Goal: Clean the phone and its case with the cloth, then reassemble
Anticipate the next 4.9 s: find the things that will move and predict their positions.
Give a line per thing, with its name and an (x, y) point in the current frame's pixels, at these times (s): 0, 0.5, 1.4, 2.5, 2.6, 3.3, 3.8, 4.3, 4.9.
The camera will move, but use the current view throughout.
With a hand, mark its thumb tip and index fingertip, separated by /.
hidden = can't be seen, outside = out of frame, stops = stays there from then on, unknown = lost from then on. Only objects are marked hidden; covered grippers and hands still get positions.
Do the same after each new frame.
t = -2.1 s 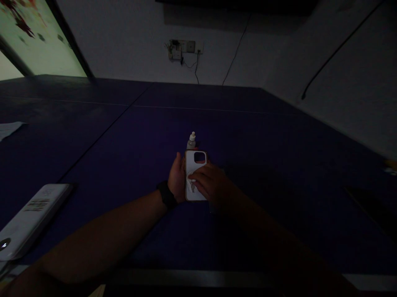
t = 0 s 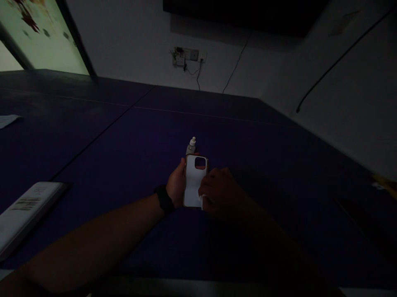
gold-rimmed phone case: (195, 181) (195, 181) (191, 170) (192, 172) (191, 171) (188, 197) (190, 195) stops
small white cleaning cloth: (202, 201) (196, 207) (193, 199) (194, 205) (194, 205) (198, 180) (196, 195) (196, 189) (195, 221)
left hand: (183, 157)/(200, 156) (184, 157)/(200, 156) (180, 162)/(190, 147) (189, 177)/(194, 154) (192, 181)/(194, 155) (196, 162)/(201, 169) (197, 161)/(203, 171) stops
right hand: (202, 198)/(200, 200) (199, 199)/(198, 201) (193, 195)/(190, 198) (191, 199)/(191, 201) (191, 202)/(187, 202) (199, 176)/(196, 175) (196, 192)/(195, 193) (197, 186)/(196, 187) (192, 208)/(191, 209)

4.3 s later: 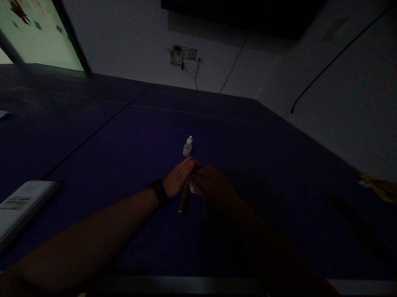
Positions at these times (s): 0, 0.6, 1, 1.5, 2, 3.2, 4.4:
gold-rimmed phone case: (186, 191) (188, 191) (187, 191) (185, 194) (184, 194) (196, 182) (198, 198)
small white cleaning cloth: (193, 187) (191, 219) (190, 220) (194, 187) (190, 203) (205, 175) (205, 208)
left hand: (194, 159)/(200, 169) (196, 160)/(202, 170) (196, 160)/(202, 170) (198, 160)/(204, 170) (197, 161)/(203, 169) (201, 191)/(205, 164) (204, 190)/(213, 186)
right hand: (193, 184)/(193, 185) (188, 206)/(188, 207) (189, 205)/(188, 206) (194, 184)/(193, 184) (189, 197)/(188, 198) (205, 171)/(204, 174) (202, 198)/(197, 202)

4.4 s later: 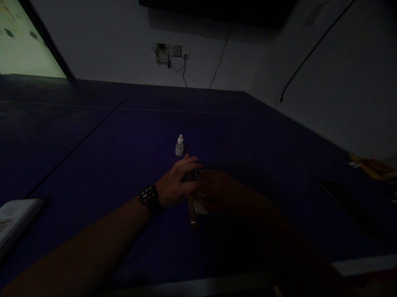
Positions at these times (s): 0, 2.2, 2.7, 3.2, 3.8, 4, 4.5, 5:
gold-rimmed phone case: (192, 198) (172, 165) (174, 168) (176, 167) (177, 169) (180, 176) (186, 182) (189, 183)
small white cleaning cloth: (200, 207) (182, 193) (181, 201) (186, 187) (180, 202) (191, 182) (182, 190) (203, 170)
left hand: (198, 190)/(206, 184) (167, 178)/(168, 147) (171, 185)/(171, 151) (170, 184)/(171, 150) (170, 177)/(174, 149) (168, 166)/(179, 148) (173, 159)/(194, 155) (178, 160)/(194, 155)
right hand: (196, 198)/(191, 202) (184, 194)/(180, 196) (182, 196)/(180, 199) (184, 190)/(182, 194) (180, 201)/(177, 204) (188, 184)/(186, 187) (185, 192)/(179, 190) (202, 173)/(202, 175)

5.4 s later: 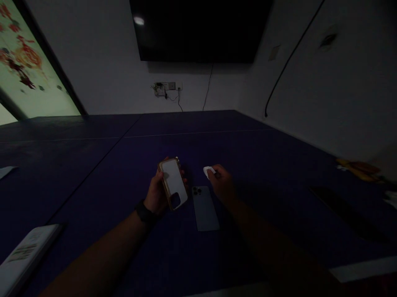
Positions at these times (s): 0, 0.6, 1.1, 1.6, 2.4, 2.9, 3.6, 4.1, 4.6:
gold-rimmed phone case: (174, 183) (184, 208) (168, 206) (166, 203) stops
small white cleaning cloth: (208, 172) (205, 173) (202, 175) (201, 174) (198, 176) (205, 171) (203, 170) (196, 185) (185, 207)
blue smartphone: (205, 208) (205, 208) (205, 208) (205, 208) (205, 208) (209, 197) (191, 205) (196, 224) (195, 225)
left hand: (163, 171)/(173, 162) (191, 237)/(200, 198) (166, 239)/(189, 219) (191, 233)/(191, 211) (210, 232)/(196, 201) (219, 223)/(204, 188) (180, 184)/(201, 193) (187, 197)/(209, 208) (185, 195)/(202, 202)
right hand: (207, 171)/(208, 176) (204, 173)/(203, 177) (200, 174)/(201, 179) (199, 175)/(200, 179) (198, 174)/(199, 182) (207, 169)/(203, 174) (203, 167)/(200, 173) (195, 190)/(194, 189) (191, 207)/(185, 208)

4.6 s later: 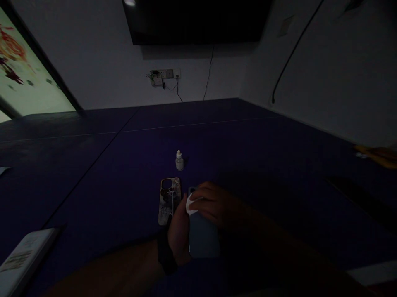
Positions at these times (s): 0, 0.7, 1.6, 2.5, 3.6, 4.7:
small white cleaning cloth: (191, 205) (193, 200) (216, 175) (194, 206) (194, 192) (200, 245)
blue smartphone: (203, 224) (203, 225) (209, 224) (203, 219) (201, 220) (199, 217)
left hand: (190, 192)/(208, 198) (191, 193)/(212, 200) (210, 205)/(211, 202) (185, 188)/(206, 192) (191, 192)/(199, 201) (190, 191)/(207, 196)
right hand: (197, 204)/(190, 207) (198, 203)/(190, 206) (216, 173)/(216, 177) (198, 205)/(192, 205) (196, 199)/(190, 198) (201, 244)/(196, 244)

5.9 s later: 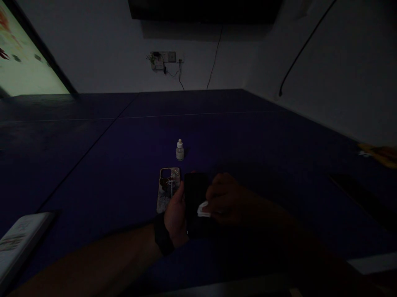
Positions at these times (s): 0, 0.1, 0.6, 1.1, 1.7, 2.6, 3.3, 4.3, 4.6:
small white cleaning cloth: (203, 210) (209, 221) (201, 217) (206, 219) (193, 231) (200, 235) (200, 233) (202, 225) (196, 224)
left hand: (188, 180)/(206, 187) (188, 180)/(209, 187) (186, 180)/(209, 184) (187, 180)/(204, 181) (182, 179)/(201, 182) (184, 179)/(199, 183) (185, 179)/(196, 187) (185, 180)/(198, 182) (185, 179)/(199, 183)
right hand: (208, 220)/(204, 221) (210, 227)/(206, 228) (207, 226)/(205, 226) (210, 223)/(210, 226) (198, 231)/(197, 228) (200, 238)/(202, 231) (199, 236)/(203, 230) (200, 235)/(204, 230) (198, 231)/(202, 227)

